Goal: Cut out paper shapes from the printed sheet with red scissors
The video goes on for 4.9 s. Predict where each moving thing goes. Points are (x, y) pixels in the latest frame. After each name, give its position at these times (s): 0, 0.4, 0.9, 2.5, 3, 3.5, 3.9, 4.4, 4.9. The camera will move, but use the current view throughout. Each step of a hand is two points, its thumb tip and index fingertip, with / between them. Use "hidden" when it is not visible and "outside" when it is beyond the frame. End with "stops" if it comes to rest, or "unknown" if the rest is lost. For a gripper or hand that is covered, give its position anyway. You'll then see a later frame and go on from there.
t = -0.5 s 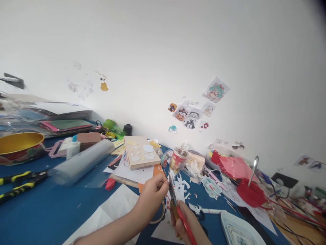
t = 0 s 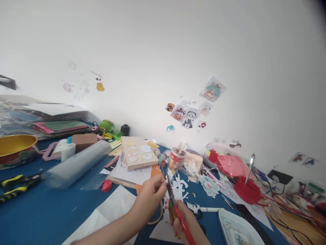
small paper cutout: (167, 180) (167, 180) (167, 180) (167, 179) (167, 180) (167, 179) (161, 170) (166, 178) (166, 177)
left hand: (166, 182)/(162, 190) (167, 182)/(162, 190) (168, 182)/(164, 191) (166, 181)/(163, 190) (166, 182)/(164, 191) (165, 181)/(163, 191) (161, 173)/(162, 180) (167, 181)/(162, 194) (166, 183)/(163, 193)

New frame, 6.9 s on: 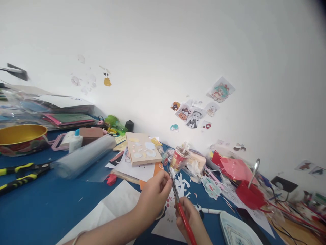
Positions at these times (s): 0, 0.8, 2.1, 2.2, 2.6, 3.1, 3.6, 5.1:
left hand: (170, 180)/(169, 187) (169, 176)/(167, 186) (168, 176)/(166, 184) (168, 175)/(167, 184) (168, 175)/(167, 184) (167, 175)/(166, 183) stops

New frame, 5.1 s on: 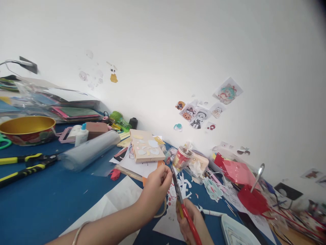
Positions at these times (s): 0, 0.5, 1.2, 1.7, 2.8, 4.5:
red and yellow scissors: (182, 203) (182, 203) (182, 204) hidden (159, 227) (178, 225)
left hand: (171, 172)/(169, 180) (170, 172)/(169, 180) (171, 172)/(169, 180) (170, 172)/(168, 179) (185, 191)/(178, 197) (179, 199)/(177, 207)
right hand: (183, 208)/(177, 214) (183, 214)/(180, 215) (186, 219)/(179, 215) unknown

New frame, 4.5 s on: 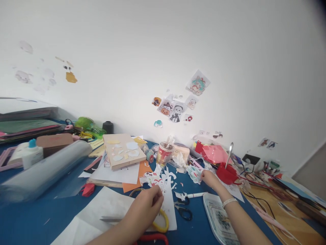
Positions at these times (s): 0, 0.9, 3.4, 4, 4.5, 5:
red drink cup with straw: (164, 154) (164, 154) hidden hidden (176, 168) (160, 153)
left hand: (161, 196)/(160, 204) (158, 197)/(158, 204) (155, 191)/(155, 197) (154, 192)/(154, 198) (151, 185)/(151, 192) (150, 186)/(150, 194)
right hand: (199, 175)/(201, 176) (179, 164)/(185, 154) unknown

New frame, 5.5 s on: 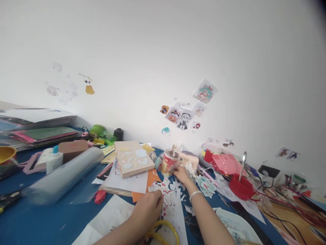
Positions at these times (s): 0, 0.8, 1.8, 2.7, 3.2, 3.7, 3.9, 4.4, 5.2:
red and yellow scissors: (151, 235) (151, 235) (151, 235) (160, 219) (195, 185) (197, 184) stops
white sheet with red printed shapes: (173, 208) (173, 208) (173, 208) (173, 208) (173, 208) (173, 208) (173, 208) (178, 206) (183, 207)
left hand: (160, 198)/(160, 206) (159, 199)/(161, 207) (158, 198)/(159, 205) (155, 180)/(157, 180) (159, 202)/(158, 208) (149, 196)/(156, 188) (148, 195)/(155, 188) (149, 197)/(155, 193) (163, 191)/(161, 188)
right hand: (171, 166)/(171, 166) (169, 171)/(170, 170) (178, 187)/(175, 189) (166, 238)/(164, 221) (193, 184)/(189, 185) (186, 186)/(190, 187) (189, 186)/(191, 188) (190, 185)/(192, 189) (189, 182)/(195, 187)

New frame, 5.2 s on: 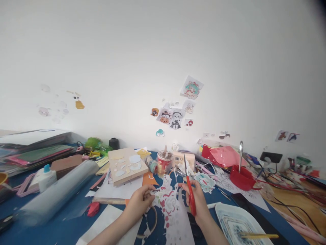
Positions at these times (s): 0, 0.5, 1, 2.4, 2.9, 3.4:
red and yellow scissors: (188, 181) (184, 185) (211, 173) (187, 184) (200, 177) (200, 178)
white sheet with red printed shapes: (173, 208) (174, 205) (194, 181) (173, 201) (167, 189) (165, 194)
left hand: (156, 195)/(155, 192) (157, 196)/(157, 187) (152, 199)/(156, 203) (152, 184)/(147, 195) (148, 178)/(143, 188) (148, 177)/(145, 187)
right hand: (182, 182)/(190, 186) (180, 188)/(189, 186) (203, 174)/(208, 179) (181, 189)/(190, 186) (195, 175)/(195, 182) (195, 176)/(195, 182)

